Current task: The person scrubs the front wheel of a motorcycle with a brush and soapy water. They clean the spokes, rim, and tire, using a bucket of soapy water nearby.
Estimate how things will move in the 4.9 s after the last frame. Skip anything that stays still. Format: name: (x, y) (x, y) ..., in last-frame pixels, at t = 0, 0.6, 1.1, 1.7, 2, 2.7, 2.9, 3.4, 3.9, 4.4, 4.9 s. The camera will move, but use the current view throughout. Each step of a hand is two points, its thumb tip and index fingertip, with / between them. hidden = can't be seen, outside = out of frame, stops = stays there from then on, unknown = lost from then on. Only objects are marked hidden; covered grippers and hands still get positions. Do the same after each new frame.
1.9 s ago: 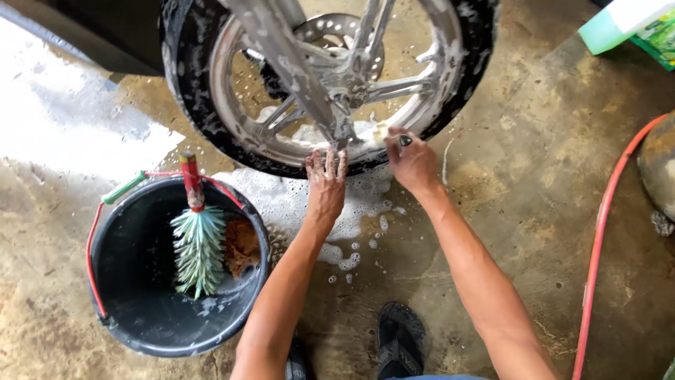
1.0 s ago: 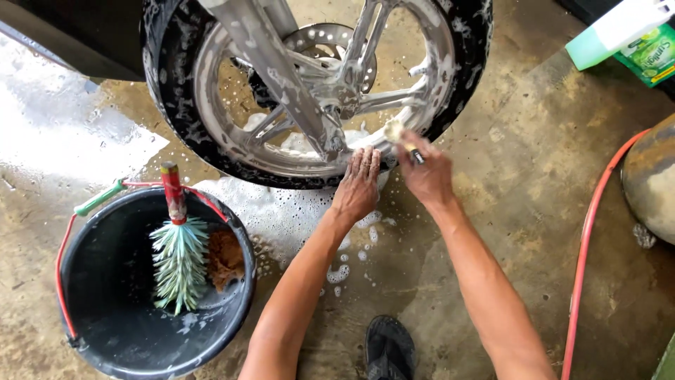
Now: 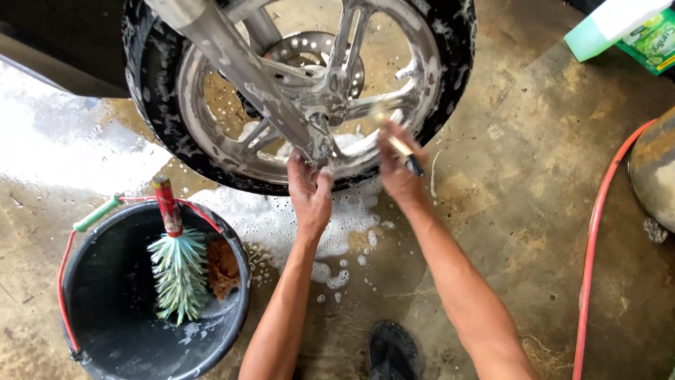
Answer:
small wooden paintbrush with black handle tip: (397, 141) (404, 154) (378, 147) (370, 155) (358, 171) (355, 171) (353, 171) (359, 171) (350, 173) (359, 166) (405, 124)
left hand: (329, 166)/(308, 140) (315, 148)/(318, 145) (316, 148)/(322, 149) (325, 150)/(315, 137) (321, 157)/(315, 142) (323, 196)/(317, 166) (315, 201)/(316, 170) (306, 205)/(318, 172) (313, 207)/(317, 171) (309, 209)/(318, 172) (322, 208)/(332, 176)
right hand: (373, 137)/(373, 130) (388, 143)/(386, 141) (367, 143)/(367, 127) (353, 150)/(352, 138) (341, 161)/(337, 157) (342, 172)/(338, 159) (346, 175)/(339, 160) (345, 166)/(337, 151) (338, 179)/(337, 174) (350, 169)/(349, 162) (397, 120)/(402, 107)

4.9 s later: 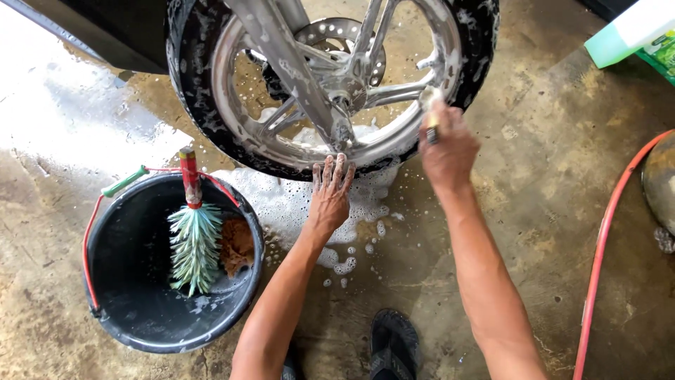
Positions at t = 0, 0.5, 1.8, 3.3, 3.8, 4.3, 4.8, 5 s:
small wooden paintbrush with black handle tip: (431, 114) (458, 92) (431, 130) (388, 83) (405, 71) (380, 82) (398, 58) (402, 58)
left hand: (339, 195)/(353, 165) (342, 193)/(350, 161) (334, 117)/(322, 95) (331, 74)/(321, 62) (322, 68)/(314, 79) (322, 74)/(286, 85) (316, 105)/(313, 65) (313, 119)/(310, 76)
right hand: (424, 110)/(430, 98) (454, 81)/(457, 70) (413, 126)/(412, 120) (382, 90)/(379, 72) (396, 70)/(393, 54) (388, 109)/(369, 89) (395, 71)/(383, 46) (384, 56)/(380, 40)

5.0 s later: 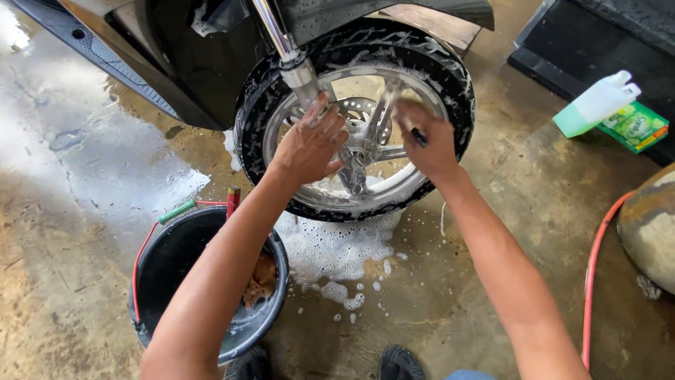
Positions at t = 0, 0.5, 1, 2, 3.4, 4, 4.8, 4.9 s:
small wooden paintbrush with black handle tip: (407, 121) (389, 136) (377, 127) (416, 163) (411, 176) (440, 168) (446, 150) (431, 154)
left hand: (336, 163)/(337, 131) (340, 166)/(339, 129) (340, 169)/(342, 130) (344, 180)/(349, 145) (345, 183)/(349, 147) (365, 195)/(364, 163) (368, 175)/(364, 162) (368, 176)/(364, 164)
right hand: (394, 120)/(392, 109) (391, 149)/(392, 146) (363, 130)/(362, 126) (399, 154)/(399, 152) (396, 166)/(402, 157) (431, 161)/(437, 153) (440, 147)/(444, 130) (422, 153)/(425, 143)

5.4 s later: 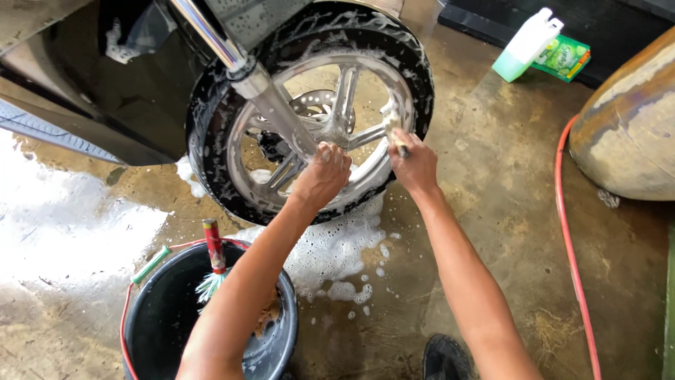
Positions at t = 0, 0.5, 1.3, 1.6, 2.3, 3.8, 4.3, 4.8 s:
small wooden paintbrush with black handle tip: (399, 141) (406, 133) (376, 144) (372, 136) (371, 130) (366, 110) (386, 82) (375, 92)
left hand: (345, 165)/(336, 155) (345, 166)/(335, 157) (344, 174)/(338, 143) (335, 170)/(335, 132) (334, 169)/(333, 135) (318, 149)/(321, 117) (314, 126)/(302, 80) (316, 129)/(296, 83)
right hand: (388, 146)/(392, 131) (399, 130)/(402, 118) (359, 141)/(354, 143) (359, 140)/(361, 151) (360, 126)/(356, 118) (359, 116)/(358, 99) (380, 81)/(386, 59) (358, 86)/(352, 80)

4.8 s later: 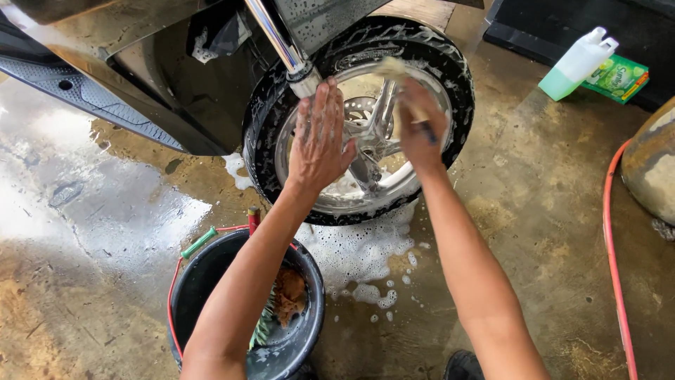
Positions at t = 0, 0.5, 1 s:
small wooden paintbrush with black handle tip: (411, 101) (435, 103) (442, 117)
left hand: (351, 135)/(336, 89) (342, 110)/(368, 64) (339, 106)/(383, 62)
right hand: (395, 96)/(389, 89) (427, 113)/(421, 86) (439, 118)/(431, 101)

